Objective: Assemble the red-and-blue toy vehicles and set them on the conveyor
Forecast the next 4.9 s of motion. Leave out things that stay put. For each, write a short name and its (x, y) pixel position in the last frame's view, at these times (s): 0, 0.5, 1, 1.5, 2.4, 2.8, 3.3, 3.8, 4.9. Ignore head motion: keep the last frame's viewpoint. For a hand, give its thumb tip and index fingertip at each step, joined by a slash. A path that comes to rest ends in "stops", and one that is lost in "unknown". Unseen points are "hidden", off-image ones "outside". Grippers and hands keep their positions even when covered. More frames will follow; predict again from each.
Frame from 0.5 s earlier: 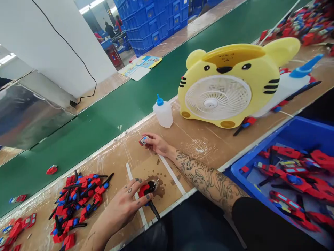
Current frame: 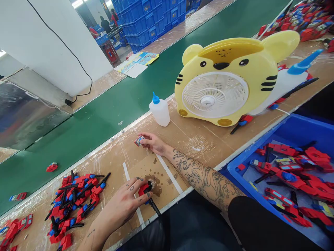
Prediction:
red toy vehicle body: (139, 140) (138, 149) (140, 150) (142, 148) (128, 125) (142, 112) stops
red-blue toy part with black barrel: (146, 191) (121, 165) (130, 155) (135, 145) (129, 119) (141, 108) stops
red toy vehicle body: (52, 167) (52, 167) (52, 167) (52, 167) (52, 167) (52, 167) (87, 149) (114, 152) (141, 151)
red-blue toy part with black barrel: hidden hidden hidden hidden hidden (86, 187) (93, 200) (90, 199) (135, 202)
left hand: (137, 196)/(153, 193) (119, 171)/(113, 161) (125, 162)/(121, 153) (136, 152)/(128, 143) (125, 120)/(122, 119) (104, 181)/(103, 175) (110, 190)/(110, 189) (110, 192)/(115, 181) (136, 201)/(148, 192)
right hand: (140, 142)/(137, 136) (136, 159)/(131, 147) (135, 162)/(130, 147) (133, 157)/(127, 145) (135, 151)/(136, 147) (122, 154)/(126, 152) (74, 157)/(68, 155) (99, 169)/(94, 156) (139, 145)/(133, 146)

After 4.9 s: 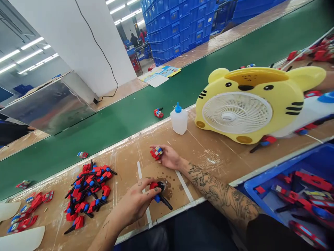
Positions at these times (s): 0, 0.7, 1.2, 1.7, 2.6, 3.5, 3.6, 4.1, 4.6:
red toy vehicle body: (157, 153) (154, 149) (151, 159) (150, 157) (147, 126) (155, 117) stops
red-blue toy part with black barrel: (157, 192) (146, 182) (140, 162) (143, 153) (148, 120) (153, 115) stops
red toy vehicle body: (82, 155) (82, 155) (82, 155) (82, 155) (82, 155) (96, 149) (100, 151) (152, 153) (161, 150)
red-blue toy part with black barrel: hidden hidden hidden hidden hidden (127, 166) (131, 166) (135, 155) (158, 193)
left hand: (150, 196)/(162, 191) (148, 186)/(152, 177) (139, 167)/(136, 157) (152, 157)/(140, 147) (144, 121)/(141, 121) (110, 173)/(112, 170) (115, 172)/(118, 169) (125, 157)/(131, 154) (149, 194)/(162, 192)
right hand: (157, 146)/(151, 147) (157, 155)/(154, 143) (151, 170)/(148, 153) (150, 160)/(145, 147) (154, 156)/(154, 146) (110, 148)/(108, 142) (117, 152)/(114, 145) (157, 147)/(155, 146) (162, 147)/(160, 143)

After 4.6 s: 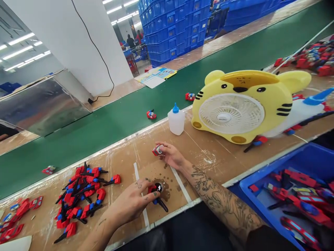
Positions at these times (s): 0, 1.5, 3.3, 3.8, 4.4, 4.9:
red toy vehicle body: (158, 150) (146, 144) (159, 113) stops
red-blue toy part with black barrel: (155, 195) (142, 139) (158, 110) stops
red toy vehicle body: (49, 169) (49, 169) (65, 162) (135, 147) (153, 144) (153, 146)
red-blue toy part with black barrel: hidden hidden hidden (123, 184) (141, 192) (157, 194)
left hand: (146, 196)/(160, 193) (147, 141)/(139, 132) (139, 181)/(135, 184) (123, 200)/(129, 195) (138, 195)/(144, 186) (151, 196)/(163, 197)
right hand: (160, 147)/(157, 143) (143, 149)/(143, 133) (81, 160)/(74, 160) (143, 146)/(144, 142) (155, 145)/(152, 142) (153, 147)/(151, 143)

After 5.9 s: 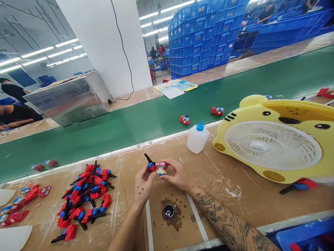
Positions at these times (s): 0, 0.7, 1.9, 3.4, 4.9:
red toy vehicle body: (161, 167) (148, 157) (202, 119) stops
red-blue toy part with black barrel: (151, 165) (149, 149) (193, 117) stops
red toy vehicle body: (51, 163) (51, 163) (51, 163) (134, 156) (168, 174)
red-blue toy part with black barrel: hidden hidden (95, 213) (129, 214) (151, 180)
left hand: (157, 171)/(153, 163) (129, 165)/(142, 154) (88, 212)/(93, 202) (102, 233)/(113, 207) (160, 187)/(154, 172)
right hand: (160, 177)/(160, 162) (169, 166)/(167, 155) (165, 165)/(167, 164) (109, 168)/(112, 160) (179, 183)/(175, 167)

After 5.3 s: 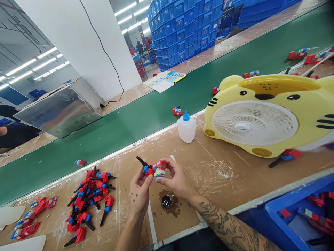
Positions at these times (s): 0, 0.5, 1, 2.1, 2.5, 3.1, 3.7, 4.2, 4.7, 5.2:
red toy vehicle body: (159, 168) (136, 170) (145, 132) (167, 120) stops
red-blue toy part with black barrel: (148, 169) (133, 162) (143, 126) (165, 117) stops
red toy vehicle body: (80, 162) (80, 162) (80, 162) (80, 162) (117, 148) (165, 155) (158, 155) (156, 155) (158, 158) (158, 161)
red-blue toy part with black barrel: (108, 204) (108, 204) (108, 204) (108, 204) (115, 195) (117, 187) (153, 209) (166, 207) (142, 168) (144, 162)
left hand: (152, 175)/(146, 165) (129, 176)/(131, 163) (147, 132)/(143, 124) (102, 224)/(103, 213) (122, 207)/(121, 196) (121, 187)/(121, 179) (145, 210)/(156, 206) (158, 211)/(172, 213) (146, 172)/(140, 163) (152, 166)/(145, 157)
right hand: (155, 179)/(159, 161) (151, 162)/(153, 144) (157, 153)/(161, 146) (98, 157)/(97, 153) (98, 158)/(98, 155) (157, 155)/(154, 153) (158, 157)/(156, 151) (158, 158)/(156, 150) (156, 163)/(154, 153) (152, 168)/(151, 154)

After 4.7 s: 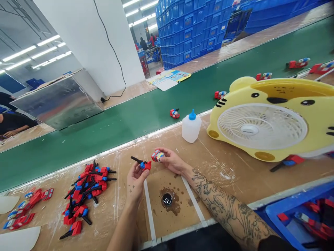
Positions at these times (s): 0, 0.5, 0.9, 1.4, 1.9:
red toy vehicle body: (158, 155) (156, 158) (154, 147) (147, 125) (150, 124)
red-blue toy part with black barrel: (145, 165) (147, 158) (148, 144) (149, 120) (149, 120)
left hand: (148, 169)/(142, 160) (155, 163)/(147, 153) (158, 146)/(151, 141) (152, 121)/(150, 121) (153, 124)/(148, 118)
right hand: (159, 160)/(157, 150) (154, 165)/(154, 151) (155, 159)/(157, 144) (157, 154)/(159, 150) (158, 152)/(160, 154)

